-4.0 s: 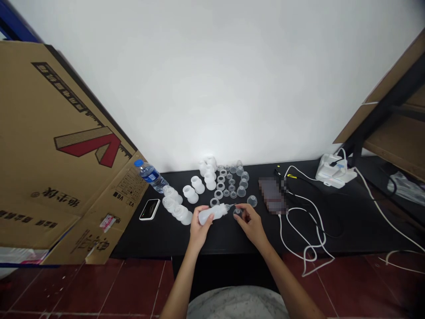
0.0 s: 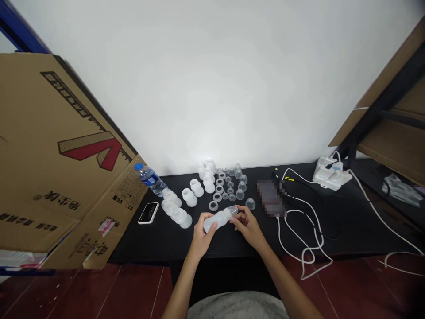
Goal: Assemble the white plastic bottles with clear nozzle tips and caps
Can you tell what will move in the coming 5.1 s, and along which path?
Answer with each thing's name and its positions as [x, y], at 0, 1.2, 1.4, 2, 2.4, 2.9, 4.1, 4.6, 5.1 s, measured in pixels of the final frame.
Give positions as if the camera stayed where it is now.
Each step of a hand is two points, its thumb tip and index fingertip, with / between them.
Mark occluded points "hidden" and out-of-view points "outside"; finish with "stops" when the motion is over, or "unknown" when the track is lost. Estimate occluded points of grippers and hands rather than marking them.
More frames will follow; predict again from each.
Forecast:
white plastic bottle with nozzle: [216, 221] [223, 221] [220, 219] [204, 217] [195, 215] [193, 213] [194, 207] stops
white plastic bottle with nozzle: [183, 218] [183, 218] [183, 218] [183, 218] [183, 218] [183, 218] [192, 228] [210, 219] [214, 221]
clear plastic cap: [232, 212] [235, 216] [230, 215] [203, 211] [192, 210] [190, 208] [190, 203] stops
clear plastic cap: [250, 204] [250, 204] [250, 204] [250, 204] [250, 204] [250, 204] [235, 215] [233, 218] [236, 214]
left hand: [215, 221]/[214, 219] [222, 228]/[222, 217] [217, 225]/[217, 214] [208, 222]/[202, 213] [199, 220]/[192, 213] [198, 218]/[192, 210] [197, 230]/[191, 224] [211, 227]/[206, 217] [213, 228]/[209, 216]
right hand: [232, 218]/[235, 209] [240, 214]/[235, 211] [237, 220]/[231, 208] [233, 219]/[229, 218] [231, 221]/[228, 220] [230, 222]/[228, 221] [235, 217]/[230, 209] [235, 212]/[238, 216] [240, 211]/[243, 208]

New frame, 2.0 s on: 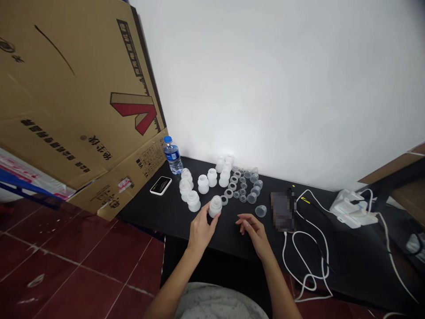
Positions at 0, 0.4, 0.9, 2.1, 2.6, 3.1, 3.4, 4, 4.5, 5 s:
white plastic bottle with nozzle: [214, 207] [206, 203] [204, 201] [207, 195] stops
white plastic bottle with nozzle: [193, 201] [193, 201] [193, 201] [200, 214] [219, 212] [222, 215] [223, 215] [220, 213] [220, 214] [222, 215]
clear plastic cap: [216, 202] [205, 197] [204, 195] [206, 190] stops
clear plastic cap: [261, 211] [261, 211] [261, 211] [244, 216] [242, 219] [247, 216] [244, 217] [239, 219] [239, 221] [243, 217]
left hand: [217, 214]/[213, 203] [208, 209]/[203, 200] [208, 207]/[203, 197] [205, 218]/[200, 210] [220, 219]/[216, 208] [221, 221]/[218, 209] [221, 221]/[216, 206] [216, 216]/[211, 203] [217, 218]/[212, 204] [220, 222]/[216, 207]
right hand: [244, 220]/[239, 217] [242, 221]/[237, 219] [240, 222]/[236, 220] [244, 218]/[241, 209] [247, 214]/[247, 219] [253, 215]/[254, 213] [246, 220]/[247, 214] [241, 225]/[243, 221] [239, 226]/[241, 224] [245, 222]/[246, 215]

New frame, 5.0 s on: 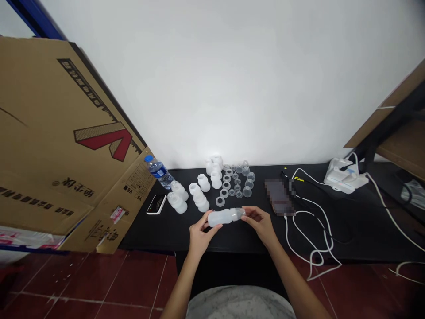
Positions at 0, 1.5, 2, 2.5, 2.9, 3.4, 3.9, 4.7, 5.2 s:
white plastic bottle with nozzle: [201, 202] [201, 202] [201, 202] [192, 205] stops
white plastic bottle with nozzle: [220, 217] [181, 213] stops
clear plastic cap: [198, 197] [198, 197] [198, 197] [187, 200] stops
clear plastic cap: [238, 214] [176, 208] stops
clear nozzle tip: [239, 194] [239, 194] [239, 194] [239, 194] [239, 194] [235, 205] [234, 205] [232, 203] [229, 205]
left hand: [219, 224]/[213, 211] [189, 219]/[177, 217] [223, 215]/[212, 198] [211, 212]/[203, 201] [225, 210]/[225, 200] [226, 209]/[227, 209] [224, 207]/[224, 207] [226, 210]/[226, 209] [228, 211]/[223, 204]
right hand: [241, 217]/[243, 210] [234, 223]/[232, 222] [235, 222]/[232, 221] [240, 213]/[236, 207] [236, 196]/[236, 189] [236, 200]/[235, 202] [234, 205]/[234, 198] [234, 206]/[230, 199] [232, 210]/[228, 201]

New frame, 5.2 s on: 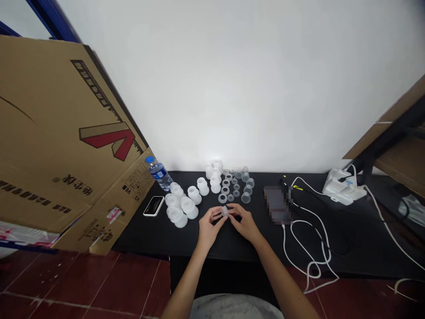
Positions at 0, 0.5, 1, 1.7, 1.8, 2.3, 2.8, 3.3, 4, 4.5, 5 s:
left hand: [226, 217]/[221, 209] [226, 218]/[221, 210] [228, 221]/[226, 212] [229, 221]/[226, 214] [229, 222]/[228, 212] [229, 221]/[227, 211] [223, 215]/[225, 213] [221, 214]/[222, 209] [227, 218]/[226, 210] [204, 205]/[207, 197] [195, 189]/[195, 195]
right hand: [230, 216]/[227, 207] [227, 224]/[226, 204] [227, 225]/[224, 211] [227, 229]/[224, 207] [227, 228]/[224, 210] [227, 219]/[225, 210] [226, 222]/[224, 210] [225, 222]/[222, 217] [243, 206]/[243, 197] [231, 213]/[227, 206] [229, 215]/[226, 213]

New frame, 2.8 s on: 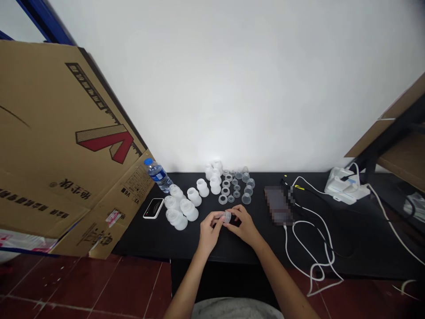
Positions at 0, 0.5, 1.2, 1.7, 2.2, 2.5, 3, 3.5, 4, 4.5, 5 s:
white plastic bottle: [194, 197] [194, 197] [194, 197] [194, 197] [196, 199] [210, 205] [214, 205] [214, 207] [218, 210] stops
translucent screw collar ring: [227, 216] [223, 217] [226, 218] [226, 215] [227, 218] [229, 218] [231, 216] [235, 205] [236, 206] [232, 210] [231, 211]
clear nozzle tip: [224, 217] [223, 217] [226, 217] [226, 215] [227, 217] [229, 217] [232, 216] [239, 206] [241, 206] [237, 209] [236, 210]
left hand: [224, 217]/[225, 215] [221, 216]/[222, 210] [227, 220]/[227, 211] [203, 207]/[207, 199] [194, 191]/[194, 197] [209, 200]/[210, 204] [220, 211]/[209, 196] [214, 211]/[210, 204] [213, 211]/[211, 204] [212, 210]/[211, 204] [212, 210]/[211, 209]
right hand: [226, 223]/[225, 212] [225, 223]/[223, 219] [243, 207]/[243, 197] [232, 214]/[227, 207] [229, 217]/[226, 214] [230, 217]/[226, 216] [232, 214]/[230, 215] [242, 205]/[241, 207] [244, 204]/[243, 208] [239, 208]/[239, 207] [239, 210]/[238, 208]

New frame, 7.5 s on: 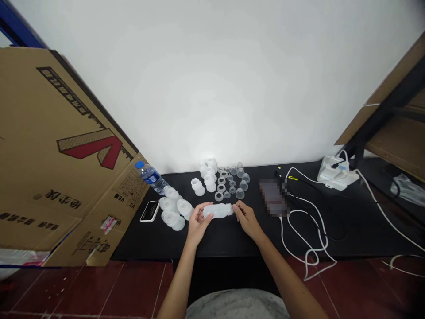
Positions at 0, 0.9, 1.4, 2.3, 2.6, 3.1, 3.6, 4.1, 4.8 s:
clear plastic cap: [240, 193] [240, 193] [240, 193] [240, 193] [240, 193] [240, 193] [239, 194] [242, 204] [240, 199]
right hand: [234, 205]/[237, 216] [230, 209]/[232, 211] [226, 217]/[226, 205] [225, 218]/[225, 206] [225, 218]/[225, 208] [226, 218]/[226, 209] [243, 200]/[240, 191] [238, 201]/[241, 193] [247, 196]/[245, 200]

